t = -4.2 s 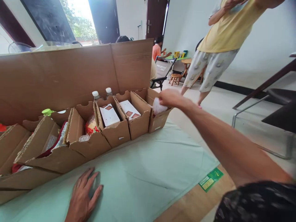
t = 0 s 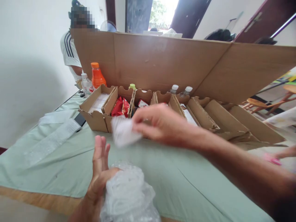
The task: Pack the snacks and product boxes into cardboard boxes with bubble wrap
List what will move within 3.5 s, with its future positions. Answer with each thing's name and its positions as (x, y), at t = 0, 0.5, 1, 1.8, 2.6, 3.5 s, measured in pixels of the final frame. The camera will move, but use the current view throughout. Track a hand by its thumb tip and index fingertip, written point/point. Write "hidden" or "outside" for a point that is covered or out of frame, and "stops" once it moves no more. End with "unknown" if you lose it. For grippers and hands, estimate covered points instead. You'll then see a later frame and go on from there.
bundle of bubble wrap: (130, 159) (105, 152) (32, 185) (38, 175) outside (39, 139)
bubble wrap sheet: (99, 103) (99, 103) (99, 103) (93, 69) (126, 165) (126, 165)
right hand: (136, 124)/(137, 129) (123, 115)/(119, 118) (96, 148)/(96, 153) (95, 68)/(97, 77) (139, 172)/(145, 158) (87, 137)/(93, 126)

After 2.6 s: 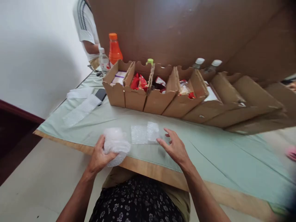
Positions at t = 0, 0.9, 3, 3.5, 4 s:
bundle of bubble wrap: (116, 145) (89, 108) (81, 109) stops
cardboard box of snack packets: (273, 108) (273, 108) (273, 108) outside (273, 149)
left hand: (117, 148)/(113, 140) (88, 109)/(70, 98) (121, 145)/(117, 130) (141, 148)/(142, 137) (143, 149)/(144, 140)
right hand: (157, 138)/(162, 129) (113, 108)/(116, 100) (216, 163)/(211, 153) (289, 127)/outside (238, 119)/(236, 128)

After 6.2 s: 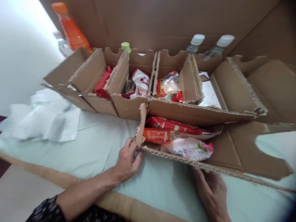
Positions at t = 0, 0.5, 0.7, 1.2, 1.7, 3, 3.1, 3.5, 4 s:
cardboard box of snack packets: (203, 142) (155, 138) stops
bubble wrap sheet: hidden (68, 124) (68, 124) (69, 132) (74, 131) (120, 156) (121, 156) (119, 157) (119, 155)
left hand: (141, 153)/(145, 145) (67, 151)/(68, 142) (56, 141)/(55, 145) (44, 154)/(51, 157) (51, 157)/(55, 146) (107, 169)/(108, 171) (108, 169)/(109, 170) (108, 175)/(108, 160) (110, 162)/(114, 153)

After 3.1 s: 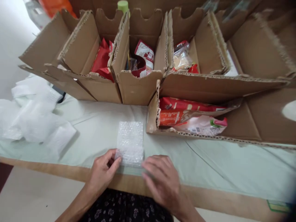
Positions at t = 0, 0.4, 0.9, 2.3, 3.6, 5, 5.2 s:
cardboard box of snack packets: (217, 112) (217, 112) (217, 112) (217, 112) (219, 116) hidden outside
bubble wrap sheet: (130, 143) (129, 144) (129, 142) hidden (172, 125) (245, 186) (276, 184)
left hand: (120, 156)/(121, 157) (121, 163)/(119, 149) (121, 150)/(125, 141) (164, 147)/(166, 114) (157, 142)/(145, 114) outside/(232, 178) outside/(278, 205)
right hand: (145, 168)/(141, 164) (139, 163)/(132, 158) (137, 161)/(132, 155) unknown

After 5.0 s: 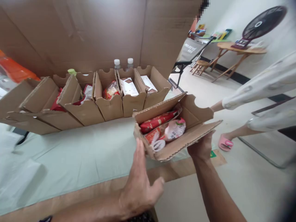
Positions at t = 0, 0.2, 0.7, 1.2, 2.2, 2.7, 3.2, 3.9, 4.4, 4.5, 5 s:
cardboard box of snack packets: (173, 128) (181, 127) (192, 126) (182, 94) (166, 87) stops
cardboard box holding a white product box: (154, 88) (154, 88) (154, 88) (154, 88) (154, 88) (159, 99) (142, 104) (113, 114) (105, 118) stops
bubble wrap sheet: (158, 145) (180, 140) (189, 138) (182, 100) hidden hidden hidden hidden hidden hidden hidden
bubble wrap sheet: hidden hidden hidden hidden hidden hidden hidden (10, 174) outside (21, 174) (76, 166)
left hand: (159, 177)/(141, 140) (181, 190)/(170, 147) (141, 158)/(147, 149) (134, 159)/(141, 152) (135, 158)/(141, 153) (133, 157)/(139, 151) (148, 151)/(142, 127) (92, 145)/(80, 130) (25, 188)/(31, 185) (50, 180)/(56, 177) (82, 168)/(87, 162)
right hand: (211, 127)/(193, 113) (213, 117)/(198, 107) (179, 150)/(181, 142) (179, 110)/(180, 104) (177, 106)/(179, 102) (165, 112)/(162, 111) unknown

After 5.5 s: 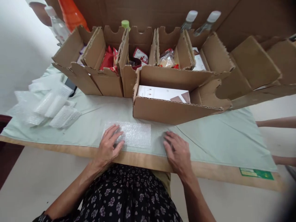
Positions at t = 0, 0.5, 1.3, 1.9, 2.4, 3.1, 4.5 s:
bubble wrap sheet: (129, 134) (129, 142) (147, 149) (144, 140) (143, 142) (142, 156) (198, 100)
left hand: (120, 139)/(122, 133) (108, 136)/(107, 135) (139, 154)/(144, 140) (133, 149)/(136, 139) (135, 146)/(139, 142) (142, 155)/(140, 145) (142, 149)/(147, 144)
right hand: (163, 140)/(160, 136) (147, 143)/(150, 136) (148, 181)/(146, 168) (148, 161)/(143, 154) (149, 155)/(147, 147) (152, 162)/(155, 141) (210, 97)/(202, 100)

